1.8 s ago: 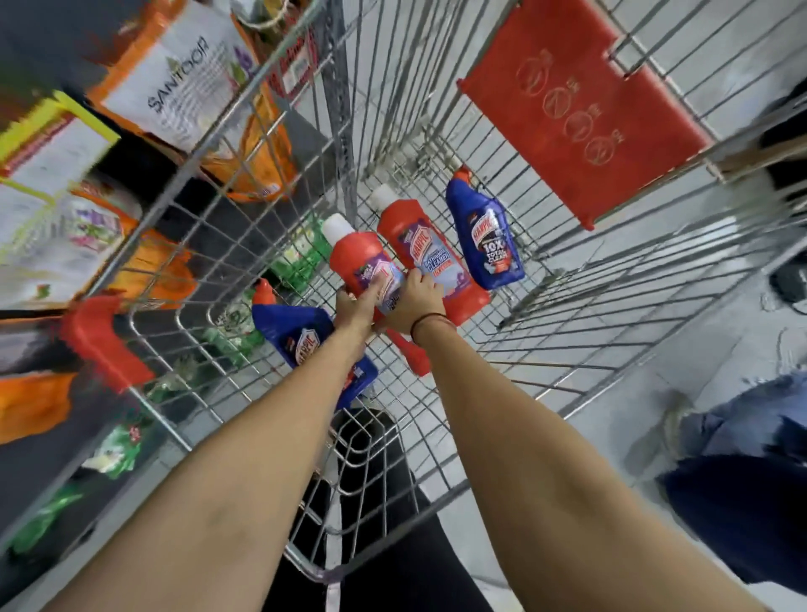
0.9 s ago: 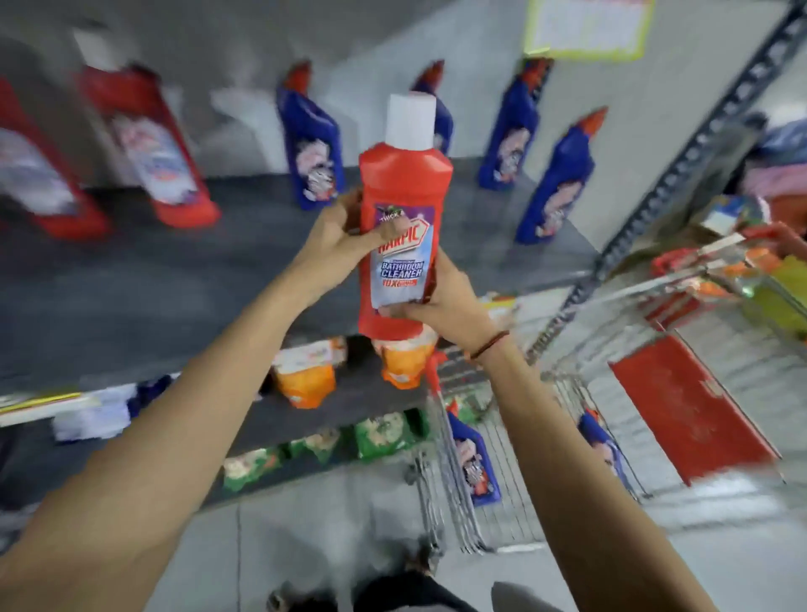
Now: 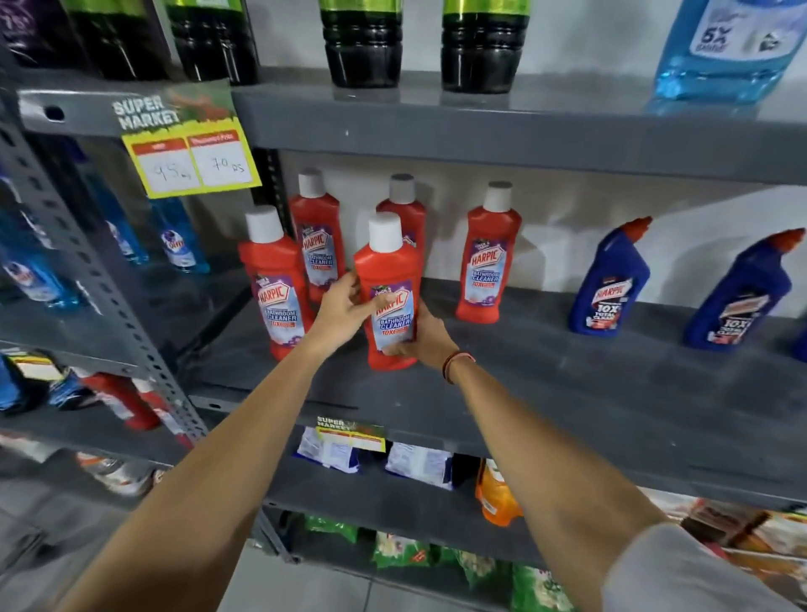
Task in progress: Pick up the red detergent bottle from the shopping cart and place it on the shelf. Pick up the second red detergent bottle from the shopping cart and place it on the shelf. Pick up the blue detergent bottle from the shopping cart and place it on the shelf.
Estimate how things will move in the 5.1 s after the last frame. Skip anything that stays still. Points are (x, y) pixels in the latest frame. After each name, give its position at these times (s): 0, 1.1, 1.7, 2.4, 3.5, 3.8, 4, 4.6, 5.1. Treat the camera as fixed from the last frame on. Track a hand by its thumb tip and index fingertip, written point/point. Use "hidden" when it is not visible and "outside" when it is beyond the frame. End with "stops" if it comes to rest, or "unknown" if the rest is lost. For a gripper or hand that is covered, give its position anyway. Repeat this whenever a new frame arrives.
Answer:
red Harpic bottle with white cap: hidden outside outside outside (488, 321) (497, 320) (488, 316) (511, 388) (511, 388)
left hand: (390, 300)/(379, 278) outside outside outside (497, 336)/(485, 307) (497, 331)/(484, 306) (481, 341)/(462, 315) outside outside
right hand: (383, 353)/(401, 299) outside outside outside (475, 367)/(500, 328) (476, 366)/(501, 333) (515, 385)/(534, 359) outside outside

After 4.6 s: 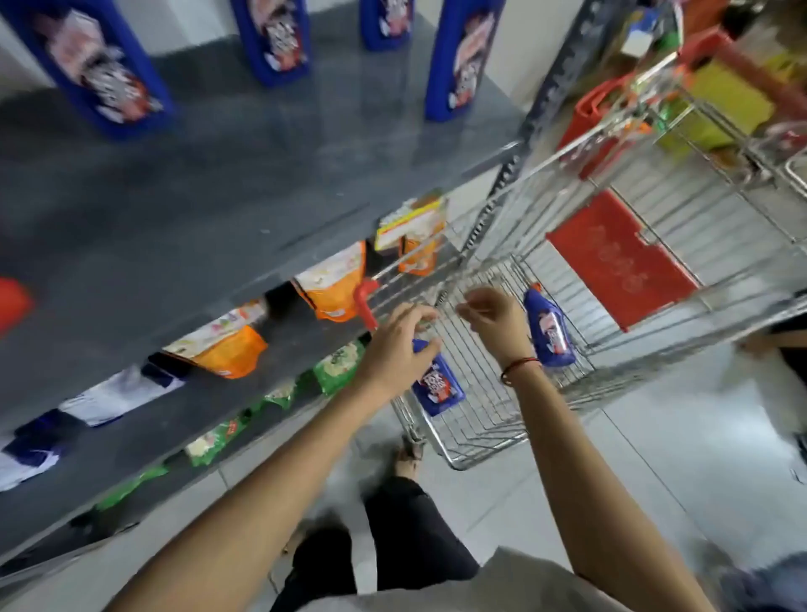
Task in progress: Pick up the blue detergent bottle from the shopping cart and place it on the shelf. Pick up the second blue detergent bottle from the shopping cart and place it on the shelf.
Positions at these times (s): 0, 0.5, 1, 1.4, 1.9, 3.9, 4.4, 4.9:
blue Harpic bottle with red nozzle: (434, 379) (426, 372) (452, 329) (437, 173) (125, 125) hidden hidden (120, 129)
blue Harpic bottle with red nozzle: (549, 328) (549, 328) (549, 328) (549, 328) (549, 328) (523, 313) (558, 219) (413, 58)
left hand: (437, 338)/(436, 315) (423, 351)/(414, 365) (473, 308)/(448, 317) (456, 186)/(420, 179) (156, 134)/(111, 119) (534, 306)/(519, 305) (560, 238)/(542, 213) (427, 93)/(383, 49)
right hand: (459, 310)/(465, 305) (435, 386)/(450, 367) (450, 357)/(466, 336) (433, 241)/(453, 178) (186, 187)/(178, 107) (502, 335)/(518, 341) unknown

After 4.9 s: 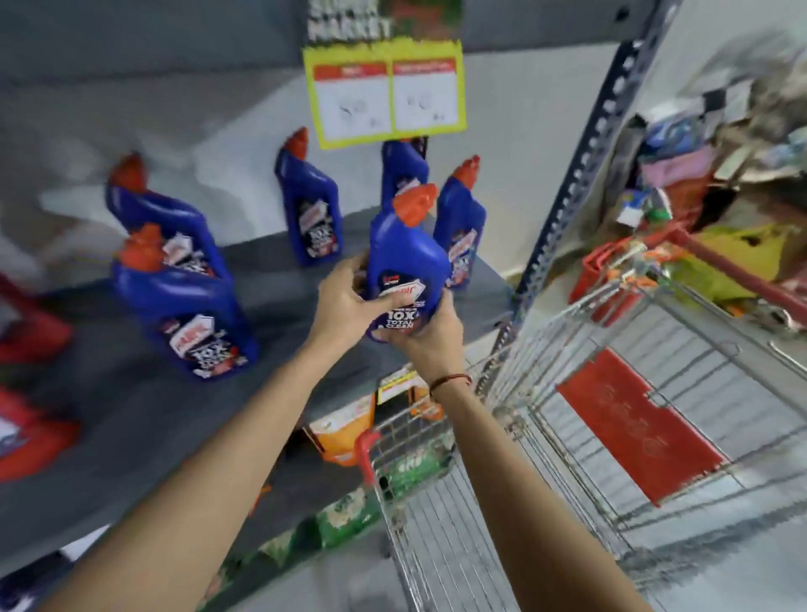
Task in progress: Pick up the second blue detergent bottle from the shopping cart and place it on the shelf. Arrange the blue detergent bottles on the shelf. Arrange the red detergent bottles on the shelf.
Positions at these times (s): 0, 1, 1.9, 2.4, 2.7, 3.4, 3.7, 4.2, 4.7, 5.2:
red Harpic bottle with white cap: (23, 435) (23, 435) (23, 435) (23, 435) (23, 435) (23, 435) (23, 435) outside outside outside
blue Harpic bottle with red nozzle: (406, 270) (359, 269) (352, 267) (359, 268) stops
left hand: (416, 294)/(386, 261) (359, 328)/(337, 313) (349, 323)/(329, 313) (256, 389)/(249, 370) (202, 383)/(183, 362) (195, 394)/(175, 361) (9, 482)/outside (1, 471)/outside outside outside
right hand: (374, 327)/(412, 290) (374, 325)/(384, 292) (364, 320)/(375, 288) (325, 342)/(341, 323) (220, 366)/(244, 318) (234, 359)/(258, 332) (76, 446)/(89, 402) (2, 457)/(29, 408) outside outside

